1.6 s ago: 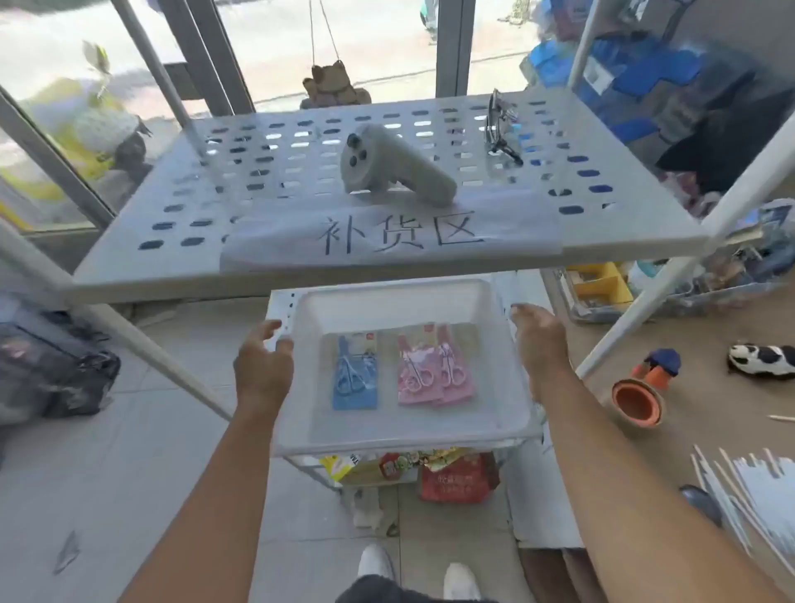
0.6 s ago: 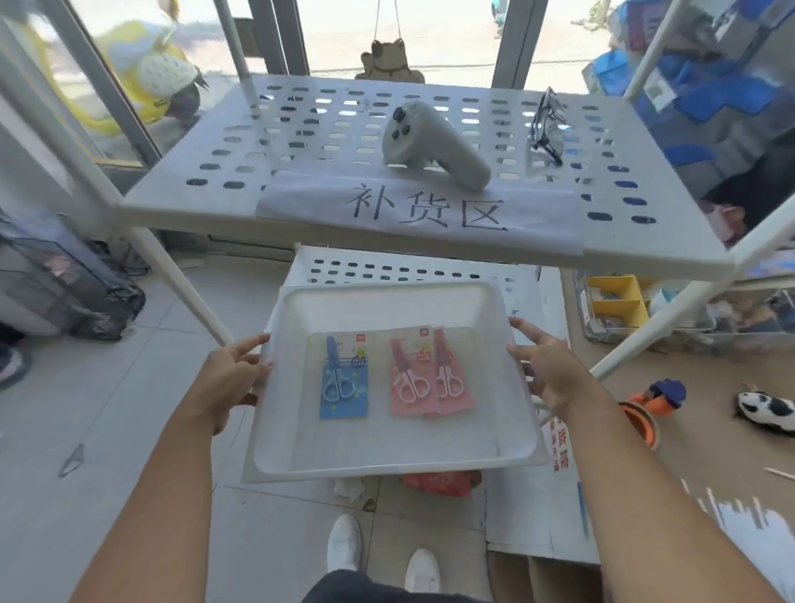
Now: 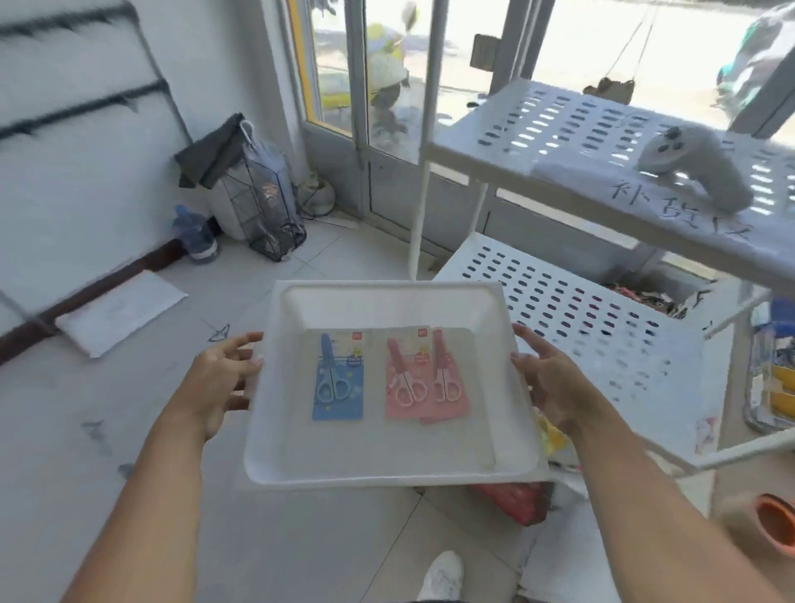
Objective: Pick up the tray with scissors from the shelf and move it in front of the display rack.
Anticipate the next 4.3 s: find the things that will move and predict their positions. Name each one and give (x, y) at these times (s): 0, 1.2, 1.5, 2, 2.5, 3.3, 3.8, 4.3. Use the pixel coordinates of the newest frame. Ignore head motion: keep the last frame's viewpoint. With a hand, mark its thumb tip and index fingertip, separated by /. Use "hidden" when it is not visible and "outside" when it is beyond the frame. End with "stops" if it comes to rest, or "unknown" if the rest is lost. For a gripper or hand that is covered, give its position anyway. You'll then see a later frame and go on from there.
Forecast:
white plastic tray: (393, 383) outside outside outside outside outside outside outside
blue scissors package: (338, 374) outside outside outside outside outside outside outside
pink scissors package with yellow star: (410, 373) outside outside outside outside outside outside outside
pink scissors package: (447, 374) outside outside outside outside outside outside outside
left hand: (261, 362)/(269, 340) outside outside unknown
right hand: (512, 356)/(506, 326) outside outside outside outside outside outside outside

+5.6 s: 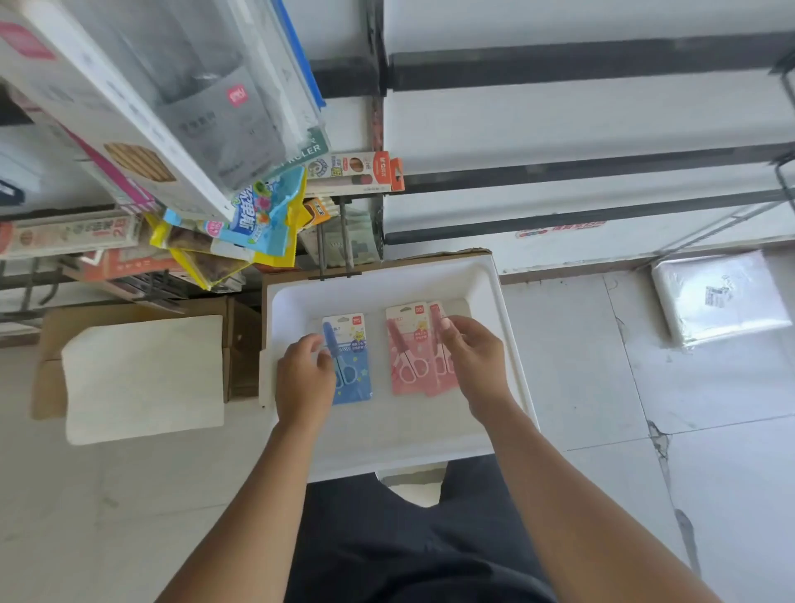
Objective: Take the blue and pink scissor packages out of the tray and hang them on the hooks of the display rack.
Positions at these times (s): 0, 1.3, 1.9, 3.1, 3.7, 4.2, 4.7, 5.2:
blue scissors package: (348, 358) (370, 365) (356, 347) (386, 305) hidden hidden hidden hidden
pink scissors package with yellow star: (411, 349) (413, 346) (415, 346) (551, 262) hidden hidden hidden hidden
left hand: (325, 347)/(319, 335) (373, 363)/(344, 341) (359, 348)/(349, 344) (406, 315)/(386, 281) unknown
right hand: (443, 320)/(435, 324) (430, 344)/(454, 328) (401, 359)/(441, 334) (556, 302)/(537, 281) unknown

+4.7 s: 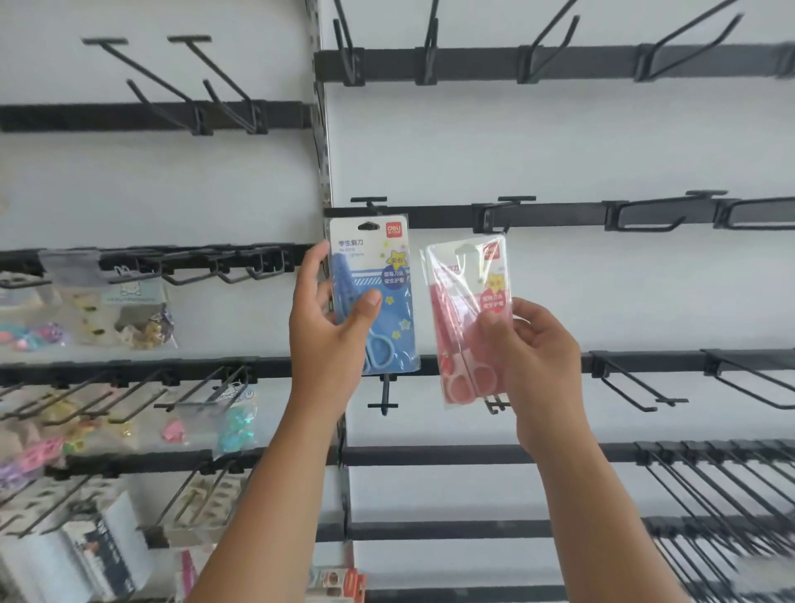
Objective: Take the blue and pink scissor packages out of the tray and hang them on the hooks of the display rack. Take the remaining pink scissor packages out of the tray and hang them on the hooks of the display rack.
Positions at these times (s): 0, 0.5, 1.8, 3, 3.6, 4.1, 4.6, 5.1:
pink scissors package with yellow star: (470, 321) (482, 313) (497, 294) stops
left hand: (374, 292)/(331, 245) (386, 294)/(348, 252) (383, 296)/(350, 256) (355, 515)/(342, 488) outside outside outside outside
right hand: (490, 309)/(491, 303) (502, 304)/(503, 299) (518, 285)/(512, 288) (414, 518)/(418, 484) outside outside outside outside

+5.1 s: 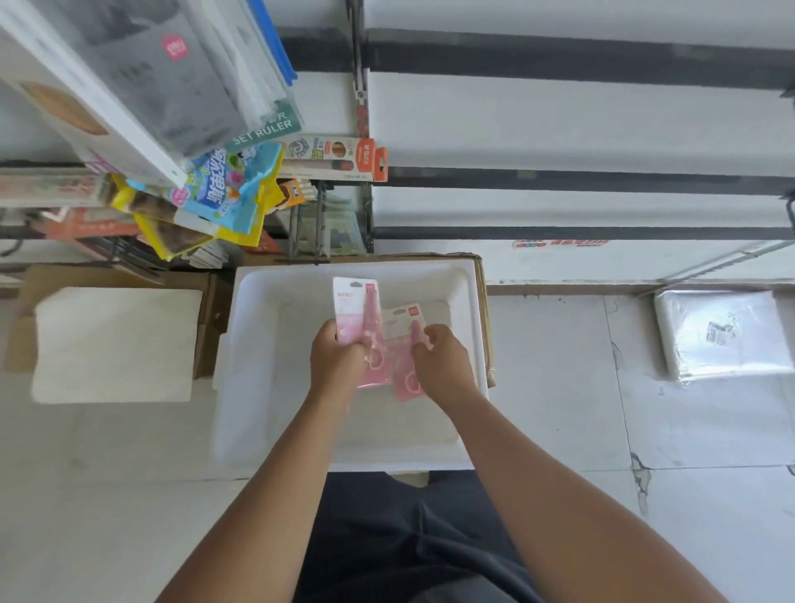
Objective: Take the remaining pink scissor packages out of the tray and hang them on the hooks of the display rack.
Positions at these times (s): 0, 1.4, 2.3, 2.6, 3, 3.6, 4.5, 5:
pink scissors package: (361, 332) (313, 347) (541, 172) hidden hidden hidden hidden hidden
pink scissors package: (409, 352) (397, 353) outside hidden hidden hidden hidden hidden
left hand: (362, 342)/(362, 329) (308, 357)/(313, 338) (518, 204)/(565, 141) unknown
right hand: (418, 336)/(421, 330) (403, 388)/(400, 360) outside unknown

